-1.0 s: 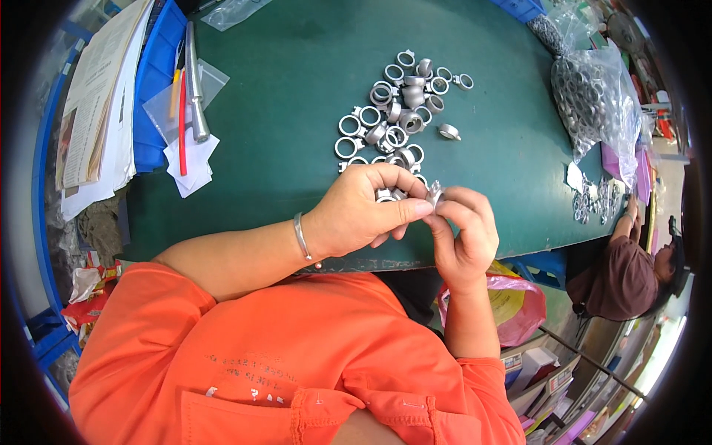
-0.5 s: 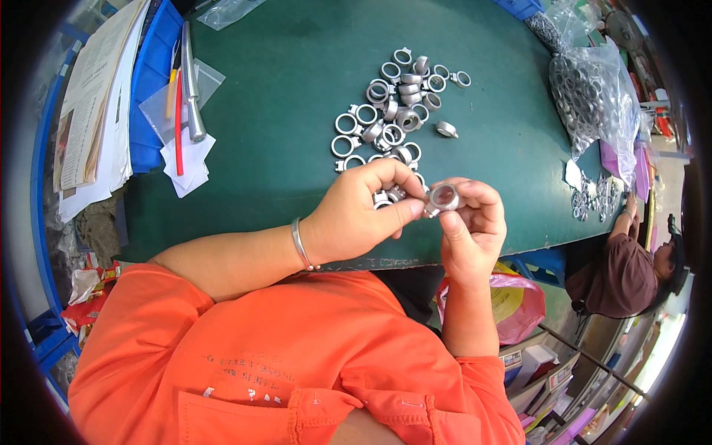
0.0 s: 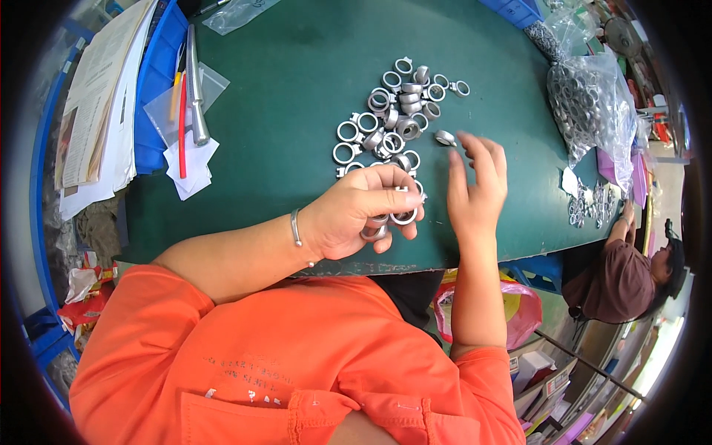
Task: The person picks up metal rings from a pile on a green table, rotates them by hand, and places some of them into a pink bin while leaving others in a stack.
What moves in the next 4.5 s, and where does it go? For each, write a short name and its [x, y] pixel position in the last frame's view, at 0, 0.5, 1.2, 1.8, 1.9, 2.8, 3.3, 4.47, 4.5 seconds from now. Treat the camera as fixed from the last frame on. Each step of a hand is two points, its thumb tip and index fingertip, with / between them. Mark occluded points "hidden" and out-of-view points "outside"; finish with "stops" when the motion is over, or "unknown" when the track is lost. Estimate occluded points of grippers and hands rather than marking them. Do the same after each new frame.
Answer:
silver metal ring: [445, 138] [435, 197] [433, 212] [428, 211] [433, 209] [430, 171] [429, 194] [390, 167] [394, 171]
bunch of silver metal rings: [375, 226] [379, 222] [378, 226] [380, 200] [383, 199] [370, 188] [384, 199] [355, 191] [360, 193]
left hand: [412, 189]/[417, 195] [417, 202]/[420, 206] [416, 191]/[422, 204] [415, 197]/[423, 198] [414, 200]/[421, 202] [409, 170]/[407, 180] [417, 210]/[421, 203] [379, 148]/[403, 141] [384, 156]/[401, 144]
right hand: [459, 155]/[461, 140] [429, 211]/[438, 202] [422, 229]/[430, 224] [438, 209]/[436, 197] [443, 207]/[439, 195] [428, 184]/[438, 173] [430, 210]/[432, 182] [447, 165]/[434, 153] [458, 167]/[435, 152]

